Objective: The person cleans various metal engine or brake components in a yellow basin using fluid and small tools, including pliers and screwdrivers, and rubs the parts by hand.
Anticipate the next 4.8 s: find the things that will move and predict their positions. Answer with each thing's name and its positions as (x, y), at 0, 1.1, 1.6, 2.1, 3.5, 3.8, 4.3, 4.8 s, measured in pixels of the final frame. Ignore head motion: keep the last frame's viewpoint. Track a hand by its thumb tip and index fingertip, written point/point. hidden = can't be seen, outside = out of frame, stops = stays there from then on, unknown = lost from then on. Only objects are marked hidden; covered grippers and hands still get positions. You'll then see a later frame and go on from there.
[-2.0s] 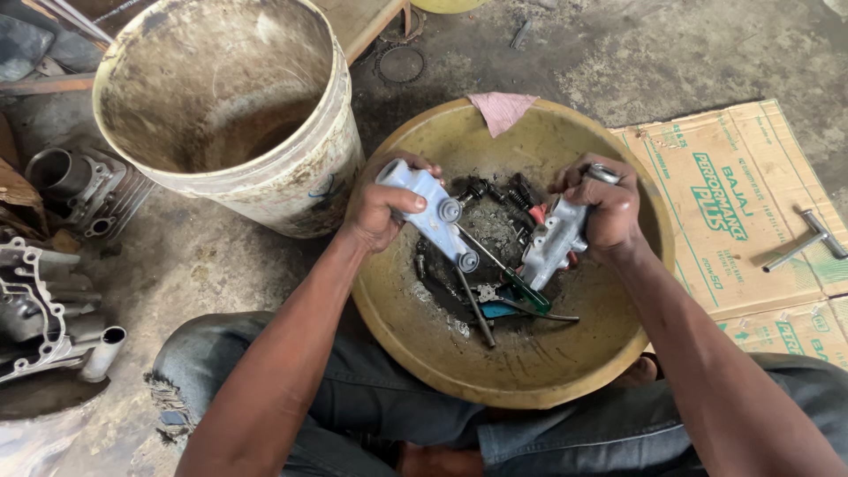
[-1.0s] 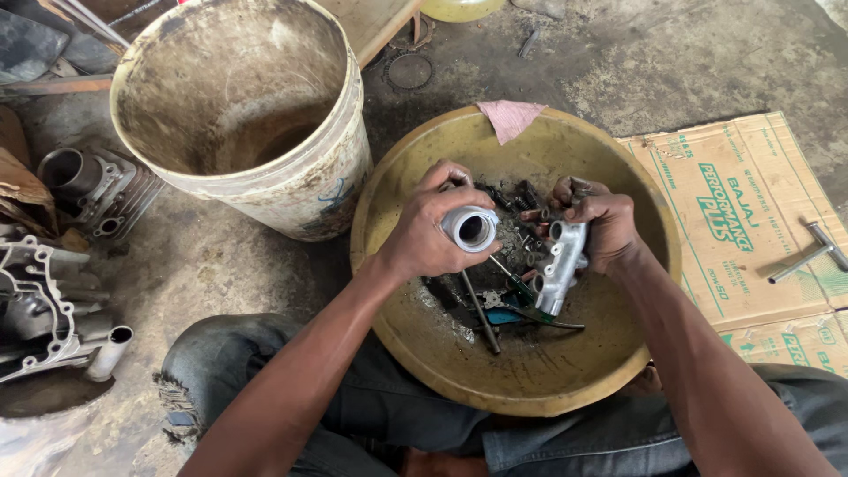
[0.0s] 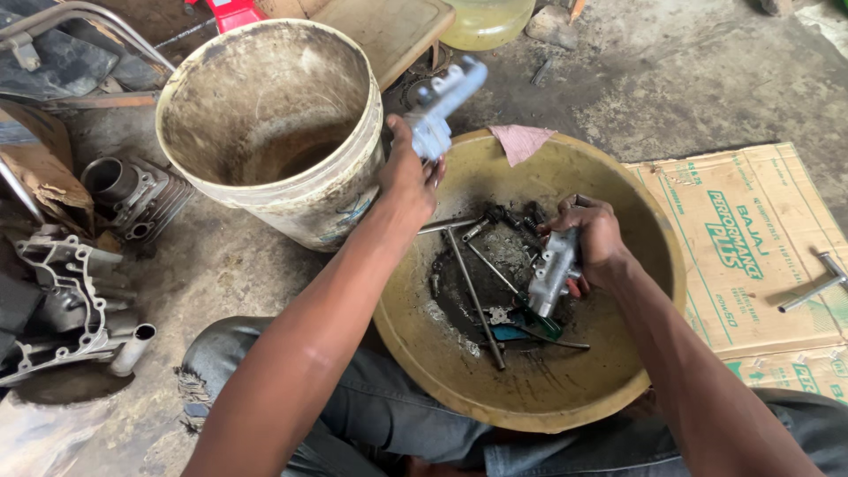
blue-grey metal housing: (439, 106) (434, 123) stops
silver brake master cylinder: (554, 266) (546, 266) (480, 235) (447, 223) (460, 235) (472, 248) (474, 254) (484, 263)
red-handled pliers: (571, 282) (567, 273) (551, 271) (541, 239) stops
green-handled screwdriver: (522, 297) (522, 297) (522, 297) (506, 277) (521, 240) (512, 221) stops
left hand: (396, 119)/(426, 137) (497, 188)/(480, 190) (477, 210)/(499, 218) (443, 194)/(453, 200) (463, 203)/(473, 216) (478, 208)/(488, 228) (467, 202)/(473, 211) (478, 215)/(479, 226)
right hand: (559, 224)/(563, 219) (547, 215)/(545, 209) (519, 224)/(533, 228) (531, 300)/(519, 284) (552, 297)/(519, 264) (533, 229)/(534, 222) (516, 236)/(508, 227) (506, 238)/(508, 240)

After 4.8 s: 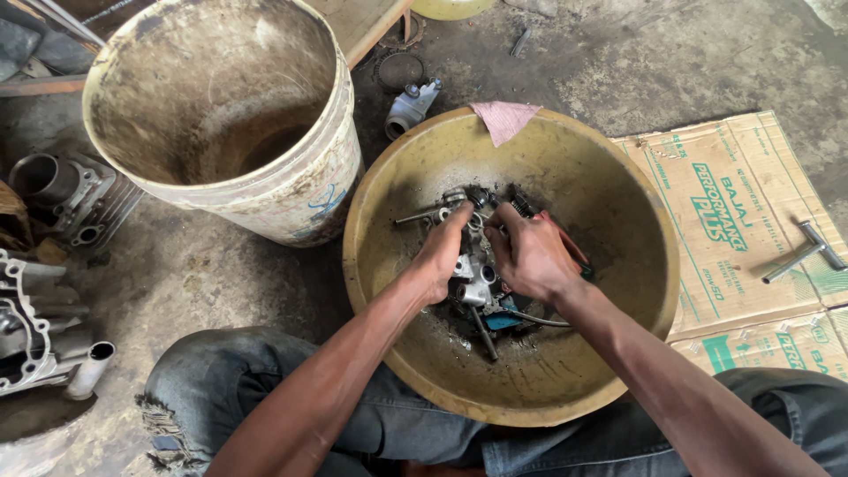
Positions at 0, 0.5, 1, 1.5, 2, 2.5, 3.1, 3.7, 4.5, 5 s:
silver brake master cylinder: (472, 256) (473, 257) (473, 251) (452, 239) (446, 236) (449, 235) (462, 244) (451, 228) (457, 249) (477, 257)
red-handled pliers: (550, 228) (550, 228) (550, 228) (550, 228) (550, 228) (550, 228) (550, 228) (550, 228) (537, 255) (532, 269)
left hand: (464, 206)/(464, 216) (466, 208)/(482, 232) (471, 193)/(486, 226) (453, 191)/(461, 215) (445, 190)/(451, 211) (437, 188)/(446, 190) (447, 196)/(468, 216) (434, 186)/(464, 205) (467, 240)/(460, 232) (467, 229)/(440, 216)
right hand: (495, 231)/(496, 232) (494, 238)/(495, 230) (500, 218)/(506, 223) (522, 213)/(517, 209) (539, 225)/(534, 214) (488, 253)/(475, 247) (497, 260)/(494, 259) (525, 233)/(523, 234) (531, 226)/(537, 220) (531, 222)/(535, 234)

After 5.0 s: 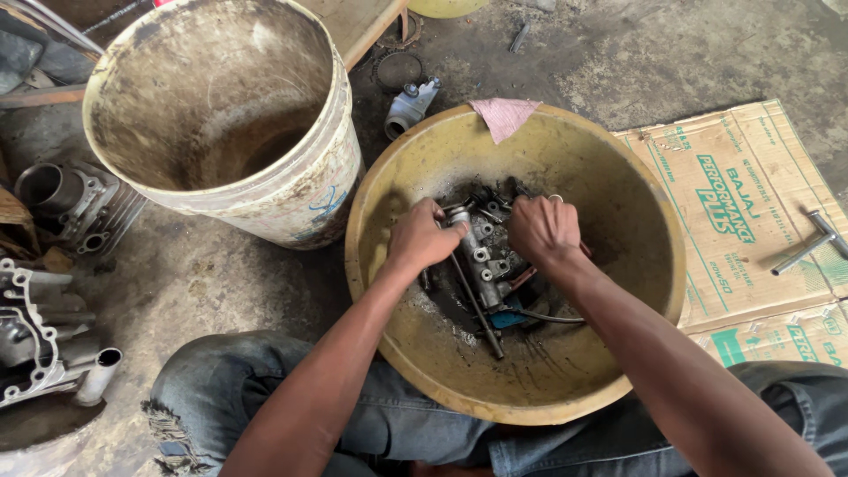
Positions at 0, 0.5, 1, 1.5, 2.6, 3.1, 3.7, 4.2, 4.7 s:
red-handled pliers: (530, 269) (548, 249) (526, 268) stops
left hand: (464, 230)/(437, 218) (454, 224)/(434, 215) (460, 231)/(439, 221) (433, 178)/(469, 207) (334, 255)/(330, 258) (344, 250)/(338, 243) (462, 231)/(454, 211) (461, 237)/(454, 225) (439, 204)/(429, 200)
right hand: (528, 222)/(532, 234) (518, 205)/(523, 219) (531, 223)/(534, 230) (472, 197)/(486, 204) (507, 268)/(514, 250) (529, 243)/(530, 236) (510, 243)/(512, 231) (492, 233)/(509, 229) (475, 208)/(488, 190)

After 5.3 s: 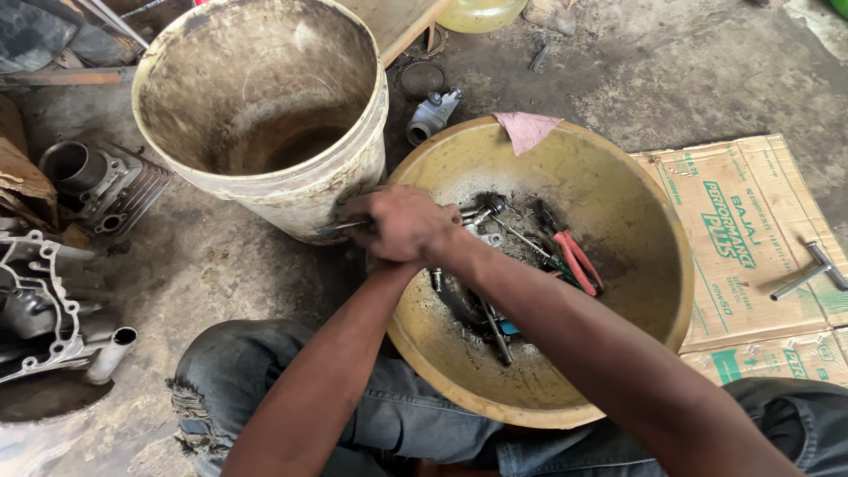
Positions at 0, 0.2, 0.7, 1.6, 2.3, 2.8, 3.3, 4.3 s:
red-handled pliers: (570, 252) (570, 252) (564, 258) (544, 315) stops
blue ribbed plastic cup: hidden hidden hidden hidden hidden (284, 236) (302, 257) (306, 145)
dirty white bucket: (262, 113) (262, 113) (262, 113) (262, 113) (262, 113) (253, 174) (227, 201) (230, 155)
thin metal pin: (352, 224) (422, 207) hidden hidden hidden hidden hidden hidden
left hand: (457, 213)/(432, 218) (461, 236)/(459, 221) (470, 249)/(449, 222) (474, 218)/(473, 207) (339, 167)/(338, 164) (300, 227)/(318, 201) (306, 270)/(328, 250) (308, 174)/(316, 131)
right hand: (361, 235)/(347, 217) (428, 226)/(426, 210) (550, 240)/(558, 230) (538, 240)/(537, 223) (411, 149)/(428, 150) (382, 162)/(369, 122) (365, 180)/(363, 121) (329, 103)/(341, 124)

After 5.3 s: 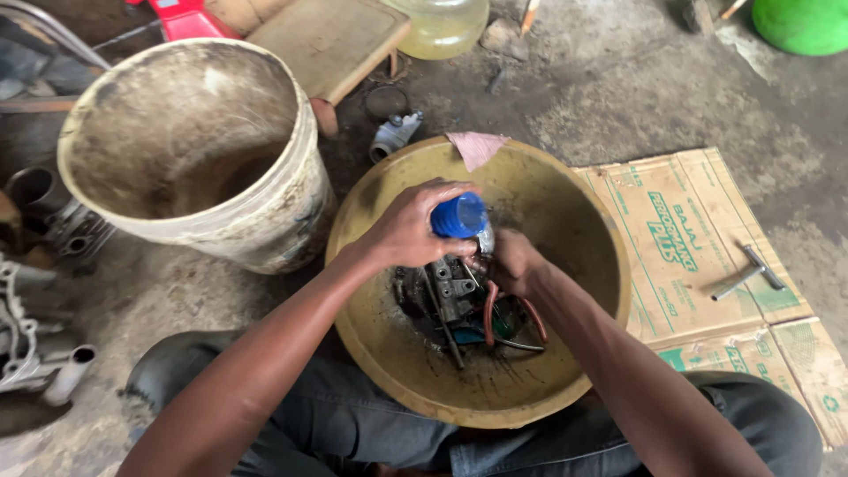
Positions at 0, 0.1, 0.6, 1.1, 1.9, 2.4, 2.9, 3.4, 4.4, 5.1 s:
long T-handle socket wrench: (441, 315) (441, 315) (441, 315) (441, 315) (452, 328) (489, 239) (570, 154) (657, 63) stops
blue ribbed plastic cup: (458, 216) (456, 225) (450, 220) (449, 221) (412, 187) (383, 153) (424, 186) (487, 214) (508, 221) (493, 215)
left hand: (475, 250)/(477, 189) (463, 258)/(475, 200) (455, 250)/(474, 198) (437, 241)/(466, 201) (434, 208)/(422, 169) (409, 167)/(384, 127) (446, 215)/(432, 171) (468, 234)/(461, 192) (486, 208)/(495, 215) (498, 215)/(496, 200)
right hand: (474, 235)/(461, 239) (467, 236)/(454, 242) (459, 232)/(460, 240) (456, 241)/(455, 251) (419, 259)/(422, 254) (512, 190)/(499, 186) (525, 210)/(512, 210) (467, 248)/(471, 199) (511, 244)/(490, 197) (494, 231)/(498, 196)

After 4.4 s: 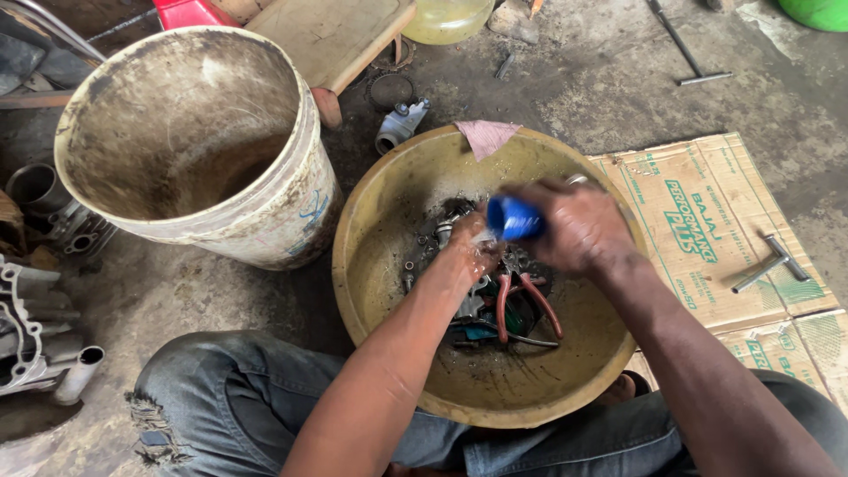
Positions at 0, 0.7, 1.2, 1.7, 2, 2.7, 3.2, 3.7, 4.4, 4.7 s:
blue ribbed plastic cup: (517, 217) (500, 210) (473, 211) (454, 179) (444, 194) (482, 188) (380, 105) (265, 197) (309, 236) (307, 243)
dirty white bucket: (195, 146) (195, 146) (195, 146) (195, 146) (195, 146) (195, 146) (195, 146) (195, 146) (240, 179) (224, 178)
left hand: (492, 201)/(502, 209) (506, 211)/(503, 194) (468, 245)/(504, 224) (459, 207)/(486, 199) (460, 223)/(446, 167) (412, 280)/(410, 267) (424, 255)/(440, 250) (421, 239)/(423, 217) (406, 229)/(414, 224) (389, 243)/(405, 233)
right hand: (520, 243)/(498, 192) (501, 228)/(505, 190) (497, 216)/(474, 223) (460, 247)/(454, 252) (485, 240)/(482, 234) (494, 193)/(504, 186) (394, 104)/(418, 97) (287, 190)/(281, 191) (319, 239)/(331, 231) (338, 238)/(342, 231)

